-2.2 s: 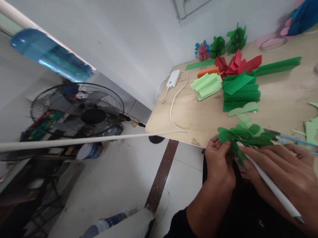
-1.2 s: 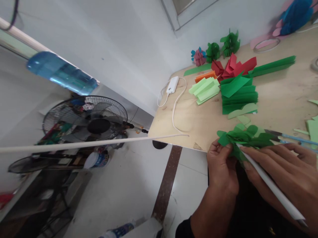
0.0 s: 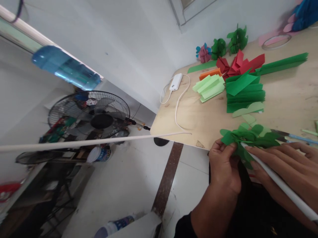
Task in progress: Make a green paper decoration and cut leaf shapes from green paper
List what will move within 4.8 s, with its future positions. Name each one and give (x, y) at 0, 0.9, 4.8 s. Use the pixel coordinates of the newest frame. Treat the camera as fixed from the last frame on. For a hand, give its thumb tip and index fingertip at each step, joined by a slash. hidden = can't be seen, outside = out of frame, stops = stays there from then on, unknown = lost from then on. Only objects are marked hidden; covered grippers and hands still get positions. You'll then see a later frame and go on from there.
green honeycomb paper decoration: (248, 139) (248, 140) (247, 150)
white marker pen: (280, 183) (279, 177) hidden
left hand: (238, 144)/(229, 140) (239, 143)/(229, 139) (237, 150)/(240, 145)
right hand: (253, 167)/(244, 150) (263, 167)/(245, 152) unknown

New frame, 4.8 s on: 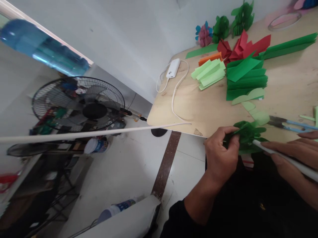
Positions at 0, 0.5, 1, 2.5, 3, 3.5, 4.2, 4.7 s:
green honeycomb paper decoration: (245, 136) (250, 139) (261, 132) (274, 115) (284, 120) (284, 126) (275, 123) (279, 127)
white marker pen: hidden hidden outside outside outside outside outside (310, 148)
folded green paper strip: hidden hidden hidden (265, 132) (270, 140) (267, 143) hidden hidden
left hand: (236, 136)/(239, 131) (238, 133)/(229, 129) (251, 127)/(239, 123) (250, 102)/(243, 110) (250, 109)/(243, 116) (258, 119)/(252, 121) (253, 130)/(258, 128) (259, 137)/(266, 135)

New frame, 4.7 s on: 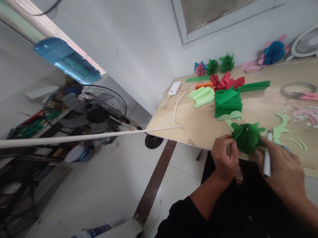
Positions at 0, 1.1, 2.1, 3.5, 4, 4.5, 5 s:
green honeycomb paper decoration: (246, 138) (245, 137) (245, 136) (246, 138) (244, 138) (239, 134) (218, 134)
white marker pen: (268, 155) (274, 159) (266, 156) (279, 160) (288, 155) (289, 141) (264, 166)
left hand: (234, 144)/(237, 142) (235, 143)/(238, 142) (239, 148)/(241, 144) (237, 138)/(237, 140) (239, 137)/(238, 141) (233, 136)/(233, 138) (208, 131)/(207, 133)
right hand: (256, 153)/(259, 138) (256, 152)/(261, 144) (251, 147)/(256, 141) (257, 145)/(266, 141) (260, 143)/(271, 137) (267, 138)/(279, 131) (252, 158)/(251, 157)

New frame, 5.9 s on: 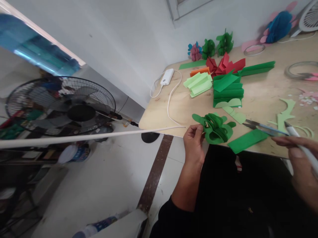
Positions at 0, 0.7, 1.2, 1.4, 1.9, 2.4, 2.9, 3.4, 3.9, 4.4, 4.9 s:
green honeycomb paper decoration: (215, 128) (238, 121) (248, 112) (252, 110) (249, 111) (243, 114) (246, 117) (243, 114) (242, 120) (239, 126) (232, 120)
white marker pen: (303, 147) (294, 134) (294, 127) (293, 125) (270, 125) (259, 129) (294, 141) (283, 134) (267, 135) (270, 135) (264, 120)
left hand: (203, 124)/(201, 130) (227, 112)/(223, 118) (239, 102)/(235, 108) (244, 102)/(242, 107) (248, 108)/(244, 111) (243, 113)/(240, 114) (234, 114)/(233, 117) (232, 115)/(230, 117) (233, 123)/(233, 119) (235, 135)/(237, 128) (237, 140)/(239, 125)
right hand: (288, 146)/(279, 138) (264, 130)/(268, 119) (263, 120)/(268, 110) (265, 116)/(272, 108) (250, 118)/(258, 109) (245, 123)/(247, 116) (270, 129)/(273, 120) (263, 128)/(266, 116) (251, 132)/(252, 122) (250, 132)/(255, 120) (246, 120)/(250, 107)

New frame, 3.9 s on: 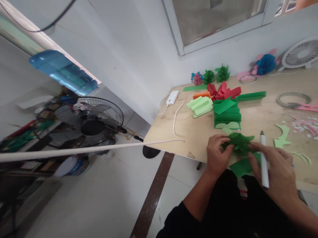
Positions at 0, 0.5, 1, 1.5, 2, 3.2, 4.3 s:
green honeycomb paper decoration: (240, 143) (238, 149) (231, 143) (227, 146) (234, 143) (230, 142) (237, 141)
white marker pen: (264, 160) (267, 160) (260, 145) (262, 153) (260, 142) hidden (297, 164)
left hand: (233, 146)/(232, 142) (235, 158)/(236, 151) (237, 163)/(237, 149) (221, 155)/(219, 146) (228, 153)/(223, 139) (218, 148)/(216, 140) (227, 143)/(234, 132)
right hand: (250, 155)/(250, 146) (249, 156)/(252, 144) (244, 144)/(246, 132) (245, 150)/(248, 137) (244, 142)/(246, 128) unknown

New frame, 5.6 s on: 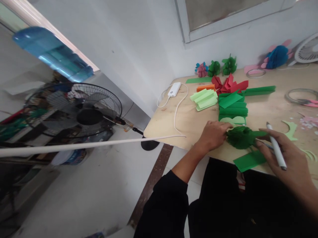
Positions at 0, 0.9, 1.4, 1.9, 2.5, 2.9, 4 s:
green honeycomb paper decoration: (241, 138) (241, 138) (239, 136) (237, 134) (237, 134) (236, 133) (234, 133)
white marker pen: (276, 146) (275, 146) (271, 145) (268, 144) (269, 147) (273, 147) (260, 147)
left hand: (225, 133)/(232, 129) (227, 144)/(235, 126) (225, 142)/(229, 127) (221, 144)/(224, 137) (247, 147)/(230, 120) (238, 140)/(230, 121) (231, 138)/(229, 124)
right hand: (257, 143)/(260, 132) (256, 143)/(259, 133) (252, 143)/(255, 131) (250, 142)/(253, 131) (251, 144)/(253, 133) (254, 144)/(256, 133) (245, 146)/(249, 137)

